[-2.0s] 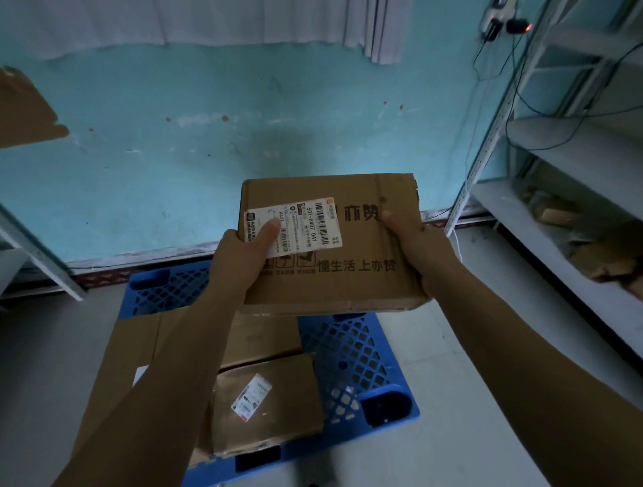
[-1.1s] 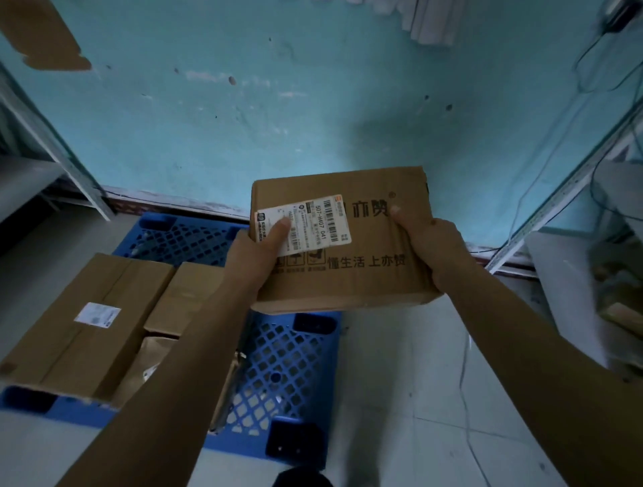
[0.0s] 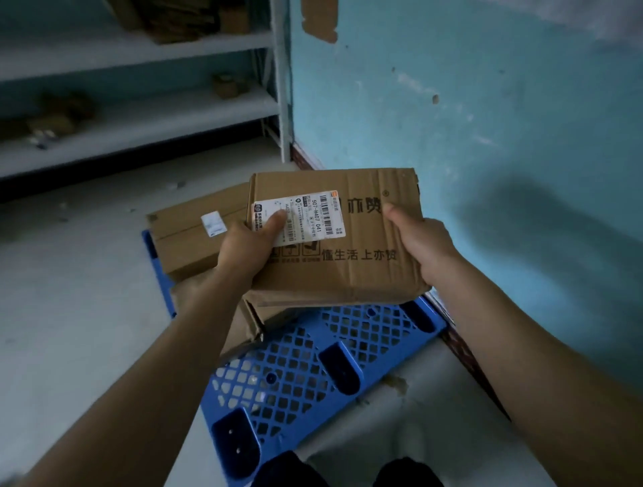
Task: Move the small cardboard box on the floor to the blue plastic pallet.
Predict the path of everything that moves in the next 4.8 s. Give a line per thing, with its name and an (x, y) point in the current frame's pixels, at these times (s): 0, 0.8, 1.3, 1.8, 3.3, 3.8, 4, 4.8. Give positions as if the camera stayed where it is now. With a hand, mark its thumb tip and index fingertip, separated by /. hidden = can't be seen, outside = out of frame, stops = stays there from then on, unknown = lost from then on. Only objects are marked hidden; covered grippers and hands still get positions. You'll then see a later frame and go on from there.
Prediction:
cardboard box with Chinese print and label: (335, 236) (306, 297) (310, 327) (310, 328) (254, 376) hidden hidden hidden
left hand: (284, 208)/(273, 227) (278, 300)/(264, 317) (286, 328)/(273, 340) (288, 328)/(275, 339) outside unknown
right hand: (384, 198)/(394, 219) (322, 267)/(332, 275) (324, 304)/(335, 307) (322, 307)/(332, 307) outside unknown

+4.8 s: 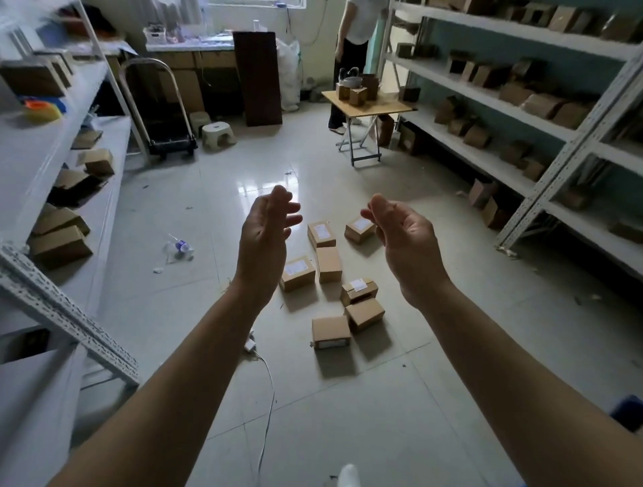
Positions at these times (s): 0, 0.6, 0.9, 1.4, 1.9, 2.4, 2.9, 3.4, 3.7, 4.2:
left hand: (284, 185)/(299, 196) (292, 111)/(291, 131) (284, 107)/(284, 126) (265, 93)/(269, 112) (259, 126)/(266, 131) (276, 188)/(280, 194) (281, 245)/(282, 252) (284, 258)/(278, 272) (283, 263)/(286, 270) (280, 256)/(276, 266)
right hand: (375, 198)/(364, 200) (329, 120)/(322, 132) (312, 124)/(310, 132) (292, 112)/(291, 120) (287, 128)/(284, 136) (299, 188)/(299, 194) (302, 244)/(306, 247) (300, 258)/(307, 259) (300, 260)/(309, 262) (297, 251)/(302, 258)

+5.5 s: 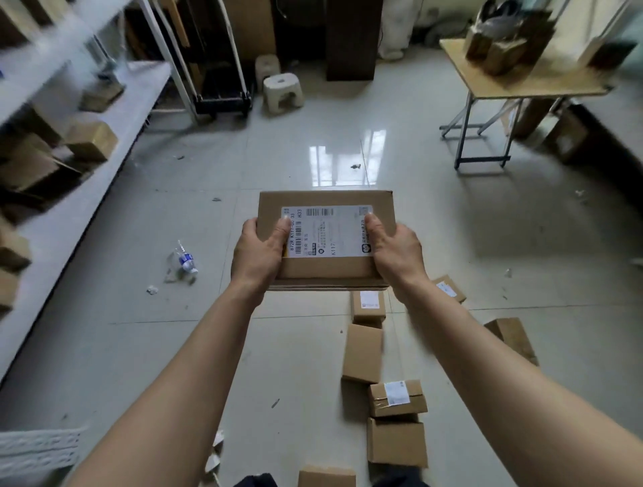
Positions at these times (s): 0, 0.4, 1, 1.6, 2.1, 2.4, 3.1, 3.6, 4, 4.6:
small cardboard box with white label: (325, 239) (358, 158) outside hidden hidden hidden hidden hidden hidden hidden
left hand: (286, 212)/(270, 218) (292, 106)/(267, 123) (529, 237)/(467, 211) unknown
right hand: (368, 209)/(370, 228) (445, 103)/(442, 151) outside unknown

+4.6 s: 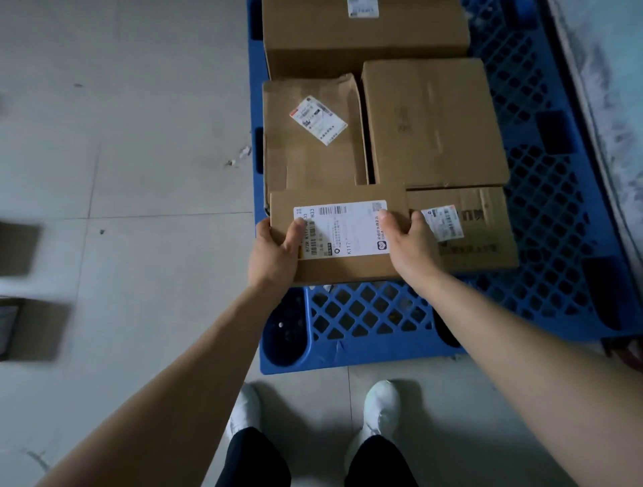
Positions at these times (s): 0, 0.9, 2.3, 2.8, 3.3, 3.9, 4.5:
small cardboard box with white label: (339, 234) (339, 246) (319, 262) (319, 262) (319, 262) hidden hidden
left hand: (300, 217)/(287, 220) (315, 237)/(303, 235) unknown
right hand: (383, 207)/(402, 210) (369, 232)/(381, 222) unknown

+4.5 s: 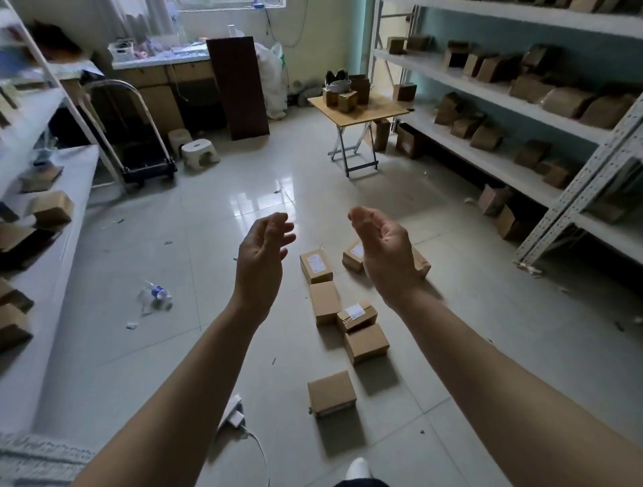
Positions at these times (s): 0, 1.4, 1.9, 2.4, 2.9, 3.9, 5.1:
small plain cardboard box: (325, 301) (325, 301) (325, 301) (325, 301) (325, 303) (368, 203) outside
left hand: (279, 210)/(292, 215) (328, 158)/(333, 165) (335, 183)/(336, 189) (328, 262)/(323, 266) (329, 286)/(325, 287) (366, 179)/(362, 186) outside
right hand: (353, 213)/(347, 211) (351, 173)/(345, 184) (344, 202)/(340, 207) (333, 279)/(331, 287) (334, 304)/(333, 317) (383, 199)/(383, 217) outside

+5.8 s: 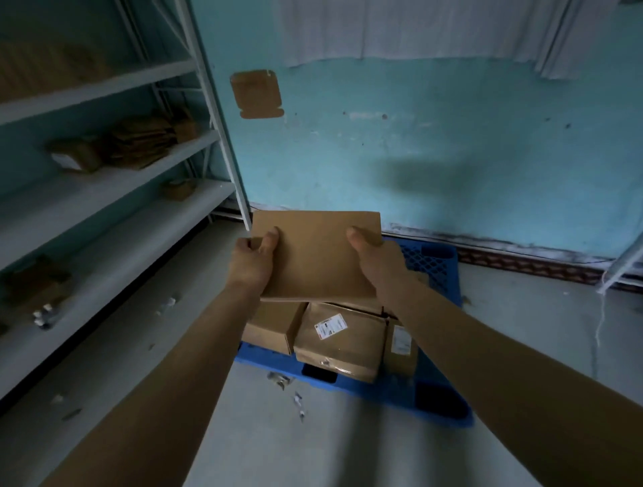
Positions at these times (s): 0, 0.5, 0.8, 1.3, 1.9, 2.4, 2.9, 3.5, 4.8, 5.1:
small plain cardboard box: (315, 255) (324, 187) (341, 174) (338, 210) (338, 253) (337, 256) (334, 249) (320, 207) hidden hidden
left hand: (273, 224)/(263, 235) (301, 179)/(297, 187) (322, 170)/(314, 179) (326, 205)/(322, 214) (328, 246)/(323, 251) (328, 249)/(323, 253) (324, 237)/(319, 243) (311, 174)/(313, 177) (116, 136)/(122, 134) outside
right hand: (350, 223)/(362, 241) (349, 182)/(356, 198) (360, 171)/(366, 188) (354, 209)/(357, 221) (351, 251)/(357, 258) (350, 253)/(354, 260) (346, 240)/(357, 242) (321, 175)/(327, 178) (158, 122)/(154, 132) outside

